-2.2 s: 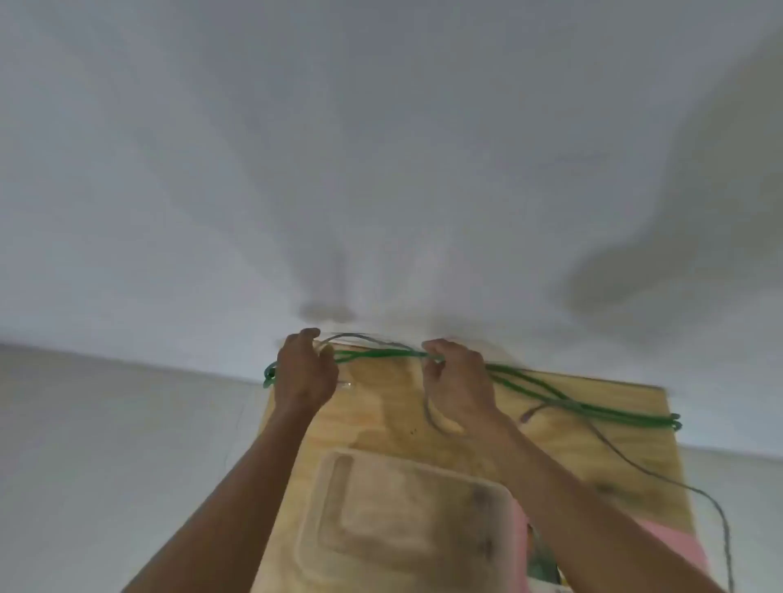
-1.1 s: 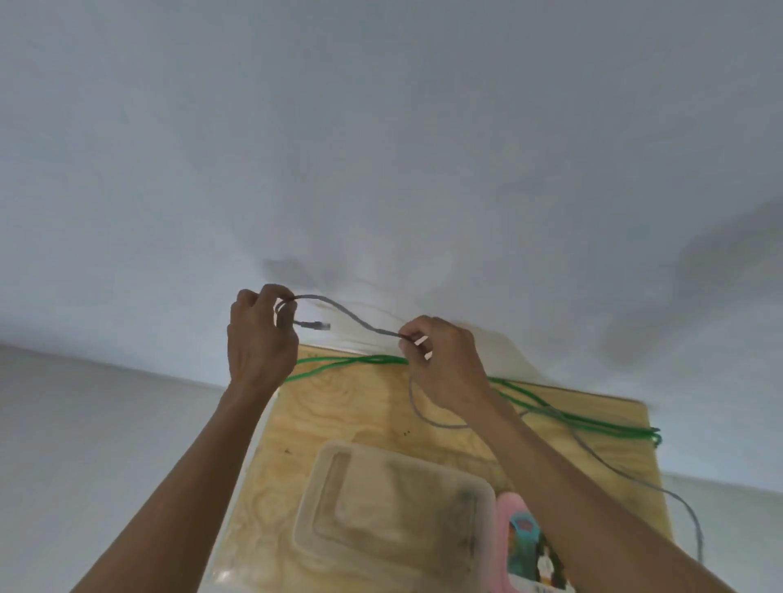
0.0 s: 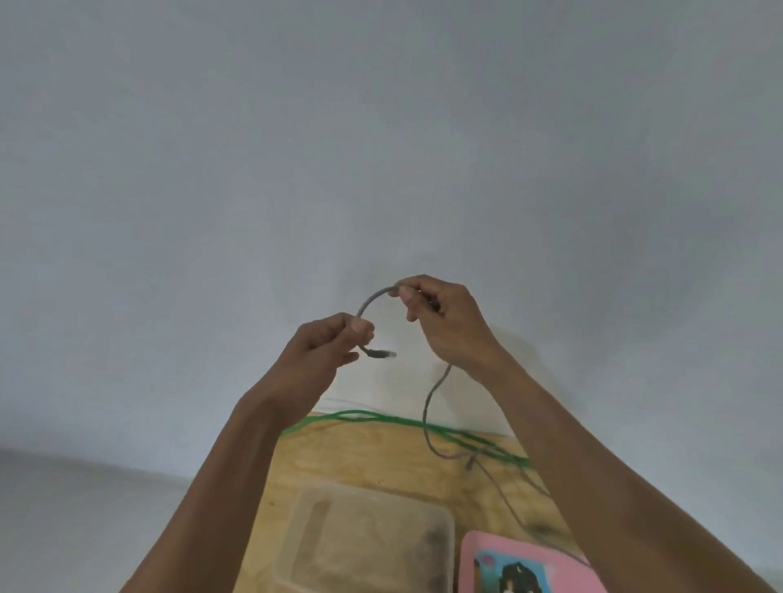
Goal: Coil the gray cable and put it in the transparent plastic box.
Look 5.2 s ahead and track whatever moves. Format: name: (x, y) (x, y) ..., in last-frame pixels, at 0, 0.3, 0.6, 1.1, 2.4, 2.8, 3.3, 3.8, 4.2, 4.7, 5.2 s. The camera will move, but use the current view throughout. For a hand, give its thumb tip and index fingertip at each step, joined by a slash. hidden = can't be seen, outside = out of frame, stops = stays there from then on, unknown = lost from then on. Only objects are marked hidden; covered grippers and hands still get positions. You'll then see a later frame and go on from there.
gray ethernet cable: (427, 416) (380, 403) (350, 384) (396, 392) (400, 381) (401, 310) (381, 304) (379, 267) (363, 279) (384, 298) (369, 259)
left hand: (363, 320)/(377, 342) (341, 287)/(374, 294) (300, 258)/(327, 255) (326, 262)/(345, 260) (368, 223)/(387, 243) (380, 226)/(391, 260) (372, 246)/(400, 311) (374, 211)/(390, 243) (370, 235)/(391, 268) (385, 238)/(400, 275) (370, 213)/(389, 233)
right hand: (406, 289)/(393, 294) (352, 298)/(341, 313) (322, 318)/(316, 338) (331, 305)/(332, 325) (365, 298)/(362, 317) (373, 299)/(378, 314) (378, 258)/(395, 249) (382, 289)/(382, 318) (379, 278)/(375, 278) (384, 232)/(382, 252) (379, 289)/(381, 309)

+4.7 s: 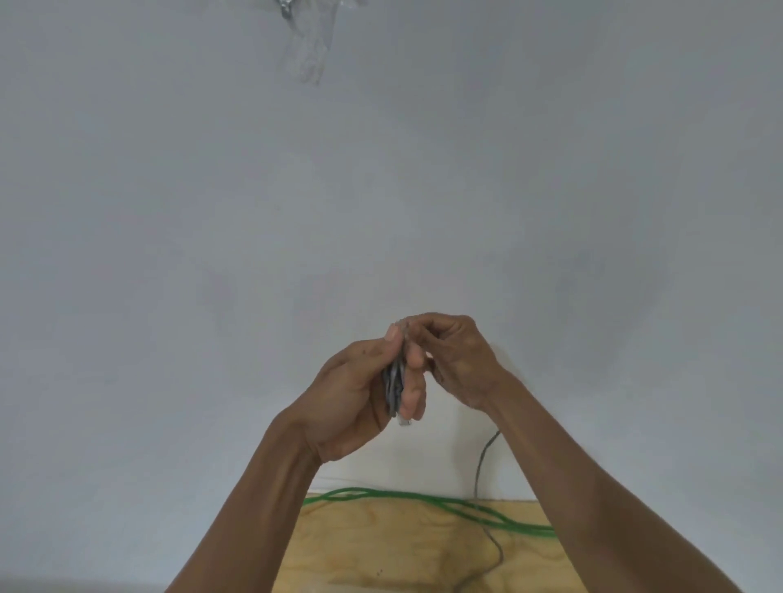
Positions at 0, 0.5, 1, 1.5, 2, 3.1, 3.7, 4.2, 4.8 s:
gray ethernet cable: (394, 384) (375, 341) (358, 356) (353, 357) (344, 339) (412, 357) (383, 323) (415, 363) (372, 302)
left hand: (401, 329)/(422, 370) (379, 300)/(399, 319) (366, 314)/(384, 342) (362, 319)/(381, 344) (336, 299)/(358, 314) (406, 318)/(446, 342) (396, 316)/(411, 356) (413, 320)/(446, 361) (389, 302)/(412, 318)
right hand: (397, 322)/(390, 336) (389, 374)/(390, 395) (399, 368)/(406, 369) (402, 380)/(406, 380) (415, 404)/(419, 405) (399, 386)/(424, 395) (400, 361)/(419, 382) (411, 336)/(411, 355) (382, 384)/(376, 403)

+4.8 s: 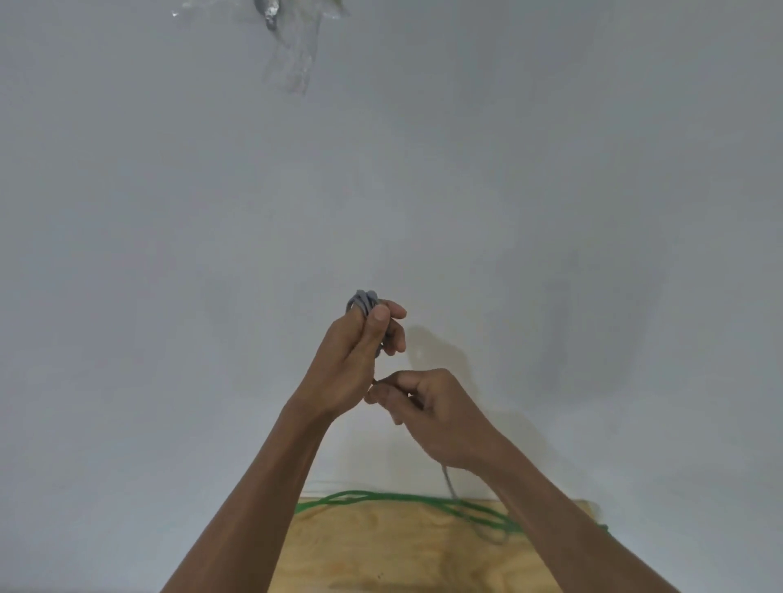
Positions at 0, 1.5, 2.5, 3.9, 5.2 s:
gray ethernet cable: (363, 306) (382, 351) (389, 372) (370, 349) (357, 363)
left hand: (380, 305)/(403, 320) (361, 291)/(393, 368) (349, 304)/(350, 371) (321, 298)/(336, 359) (307, 304)/(319, 359)
right hand: (375, 386)/(370, 405) (389, 309)/(368, 319) (388, 315)/(388, 359) (363, 349)/(363, 313) (372, 380)/(354, 370)

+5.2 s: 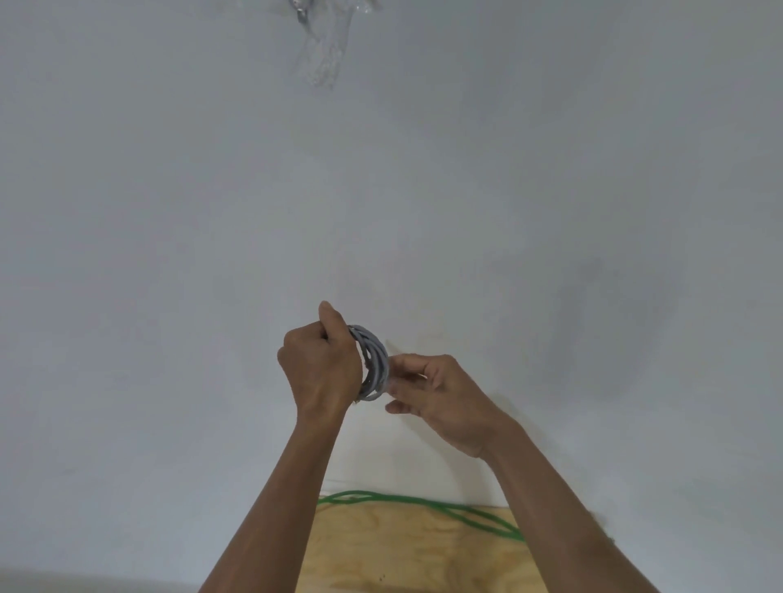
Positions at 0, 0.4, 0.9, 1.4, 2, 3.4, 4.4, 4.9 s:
gray ethernet cable: (372, 363) (367, 357) (358, 350) (356, 344) (362, 371) outside outside outside
left hand: (324, 302)/(334, 358) (315, 300)/(327, 354) (298, 296)/(320, 350) (290, 301)/(317, 349) (304, 337)/(330, 383) (296, 533)/(319, 575) outside outside
right hand: (386, 381)/(368, 371) (372, 391)/(365, 372) (368, 380)/(360, 365) (357, 379)/(365, 355) (368, 388)/(371, 372) outside outside outside

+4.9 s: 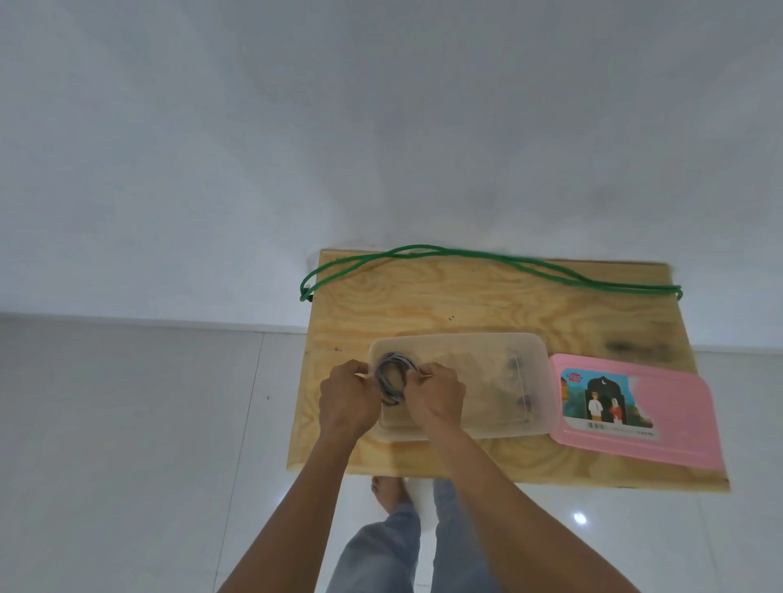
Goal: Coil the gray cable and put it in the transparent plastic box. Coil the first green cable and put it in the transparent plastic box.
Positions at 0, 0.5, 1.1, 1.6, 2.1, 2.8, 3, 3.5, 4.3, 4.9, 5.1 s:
green ethernet cable: (495, 258) (495, 258) (495, 258) (495, 258) (488, 270) (428, 202) (378, 304) (370, 189) outside (559, 220) (572, 229)
left hand: (369, 378)/(368, 368) (364, 351)/(355, 341) (361, 278)/(353, 265) (364, 264)/(368, 265) (375, 243)/(371, 260) outside/(351, 59) outside/(321, 28) (562, 77)/(571, 118) outside outside outside
right hand: (416, 369)/(419, 369) (431, 347)/(435, 342) (435, 267)/(429, 259) (412, 272)/(398, 253) (409, 254)/(402, 241) (409, 74)/outside (417, 220)/(404, 200) (552, 134)/(563, 109) unknown

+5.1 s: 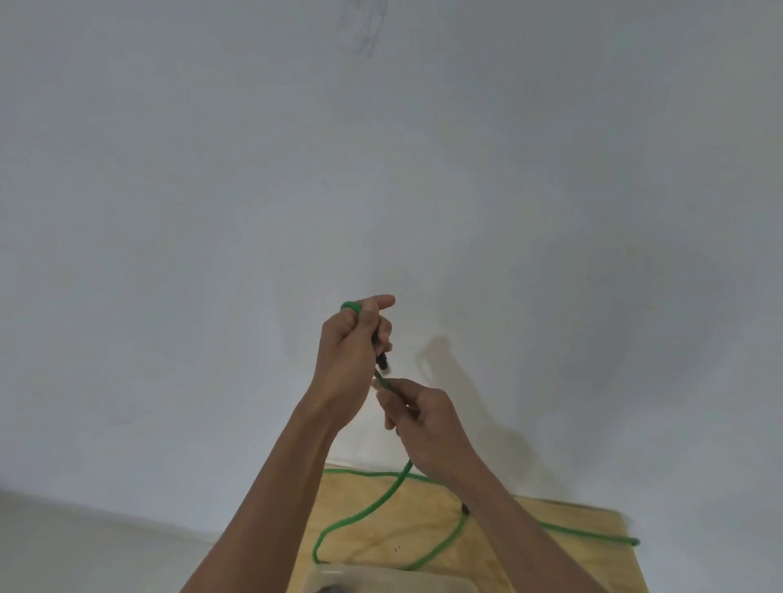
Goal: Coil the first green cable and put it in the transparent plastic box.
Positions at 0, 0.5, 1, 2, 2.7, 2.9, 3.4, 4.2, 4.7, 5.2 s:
green ethernet cable: (404, 471) (437, 372) (412, 360) (407, 351) (432, 337) (400, 324) (429, 376) (396, 342) (436, 375) (440, 363)
left hand: (368, 303)/(393, 306) (389, 327)/(399, 341) (414, 298)/(442, 378) (418, 310)/(424, 342) (453, 292)/(474, 318) (425, 283)/(434, 306) (435, 306)/(473, 382) (419, 298)/(430, 326) (434, 302)/(472, 390) (447, 294)/(453, 367)
right hand: (380, 391)/(374, 406) (407, 370)/(391, 364) (415, 336)/(434, 313) (429, 354)/(421, 341) (429, 382)/(424, 394) (421, 389)/(412, 396) (443, 332)/(450, 318) (422, 385)/(416, 372) (445, 328)/(447, 335) (449, 309)/(448, 331)

